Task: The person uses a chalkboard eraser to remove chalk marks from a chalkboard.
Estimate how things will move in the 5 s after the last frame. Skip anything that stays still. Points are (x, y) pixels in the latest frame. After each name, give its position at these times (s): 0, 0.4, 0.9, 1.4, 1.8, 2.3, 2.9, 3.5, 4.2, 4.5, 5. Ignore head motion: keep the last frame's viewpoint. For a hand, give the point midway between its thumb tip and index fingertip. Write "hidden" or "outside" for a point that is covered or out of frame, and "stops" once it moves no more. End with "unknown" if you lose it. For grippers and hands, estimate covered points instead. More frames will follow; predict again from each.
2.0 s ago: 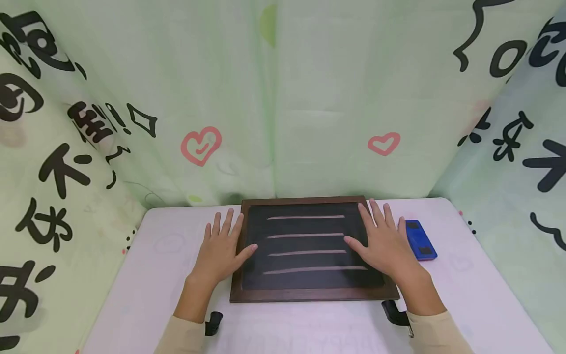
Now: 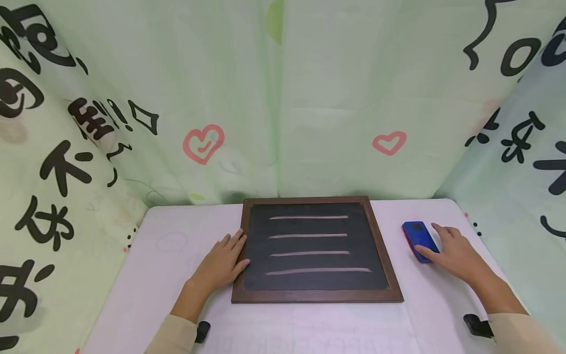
blue chalkboard eraser: (420, 241) (420, 240) (420, 239) (418, 238) (413, 229) (401, 217) (383, 211) (368, 211) (358, 212) (354, 213) (345, 212)
right hand: (430, 235) (429, 237) (428, 240) (428, 240) (423, 233) (411, 219) (391, 212) (377, 210) (367, 211) (363, 211) (354, 210)

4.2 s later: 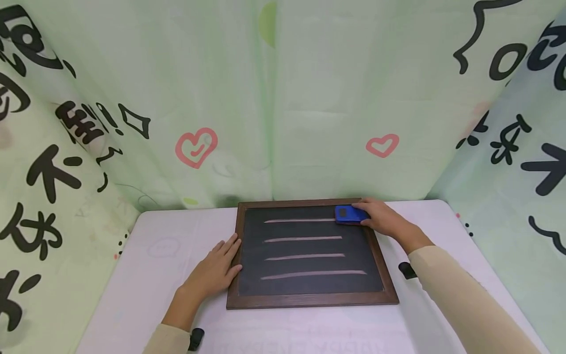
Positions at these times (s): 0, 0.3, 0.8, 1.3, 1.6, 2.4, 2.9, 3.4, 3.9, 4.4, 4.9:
blue chalkboard eraser: (353, 214) (348, 215) (340, 215) (331, 214) (323, 214) (296, 215) (275, 215) (260, 215) (262, 215) (276, 215) (301, 214)
right hand: (362, 212) (357, 213) (349, 212) (340, 212) (332, 212) (304, 212) (285, 213) (269, 213) (272, 214) (287, 213) (312, 212)

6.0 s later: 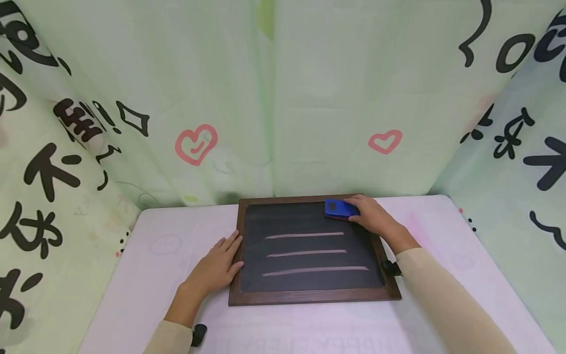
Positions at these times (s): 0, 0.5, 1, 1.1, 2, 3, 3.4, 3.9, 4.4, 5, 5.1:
blue chalkboard eraser: (342, 209) (328, 210) (297, 210) (290, 210) (261, 212) (291, 214) (318, 211) (341, 210) (343, 216) (345, 228) (345, 230)
right hand: (352, 208) (337, 209) (306, 208) (300, 208) (271, 211) (302, 213) (328, 210) (350, 209) (354, 214) (354, 227) (354, 228)

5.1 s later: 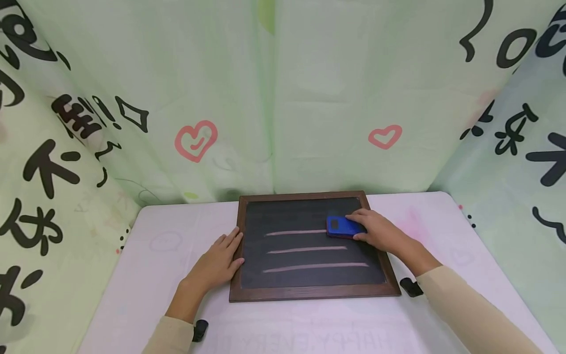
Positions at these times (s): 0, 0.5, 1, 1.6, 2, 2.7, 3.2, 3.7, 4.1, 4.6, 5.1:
blue chalkboard eraser: (346, 227) (339, 230) (316, 230) (276, 230) (261, 231) (269, 231) (300, 228) (332, 227) (346, 228) (343, 228) (314, 226)
right hand: (355, 225) (348, 228) (325, 227) (286, 228) (273, 229) (281, 229) (310, 225) (342, 226) (357, 227) (352, 227) (323, 226)

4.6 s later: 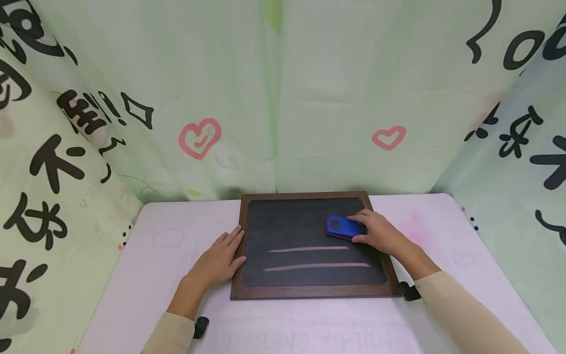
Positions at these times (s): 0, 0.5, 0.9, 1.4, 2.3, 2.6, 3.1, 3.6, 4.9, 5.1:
blue chalkboard eraser: (345, 228) (316, 226) (286, 225) (263, 224) (268, 233) (284, 233) (318, 231) (343, 230) (354, 246) (353, 247)
right hand: (354, 227) (325, 225) (295, 225) (274, 223) (279, 230) (295, 231) (328, 229) (353, 230) (364, 245) (362, 246)

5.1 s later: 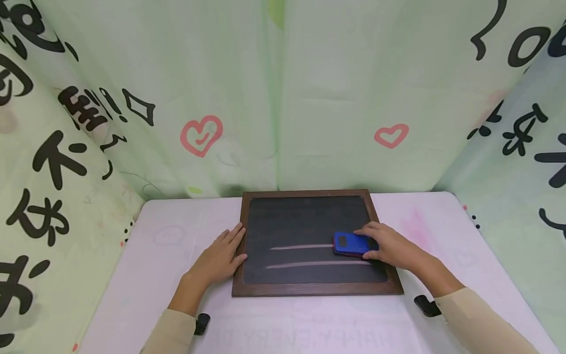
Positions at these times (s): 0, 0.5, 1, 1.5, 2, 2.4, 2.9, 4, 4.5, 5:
blue chalkboard eraser: (354, 244) (341, 245) (315, 245) (285, 243) (263, 239) (264, 240) (279, 241) (349, 239) (355, 239) (342, 239)
right hand: (363, 243) (350, 243) (324, 244) (295, 241) (276, 238) (276, 238) (291, 239) (359, 237) (364, 238) (352, 237)

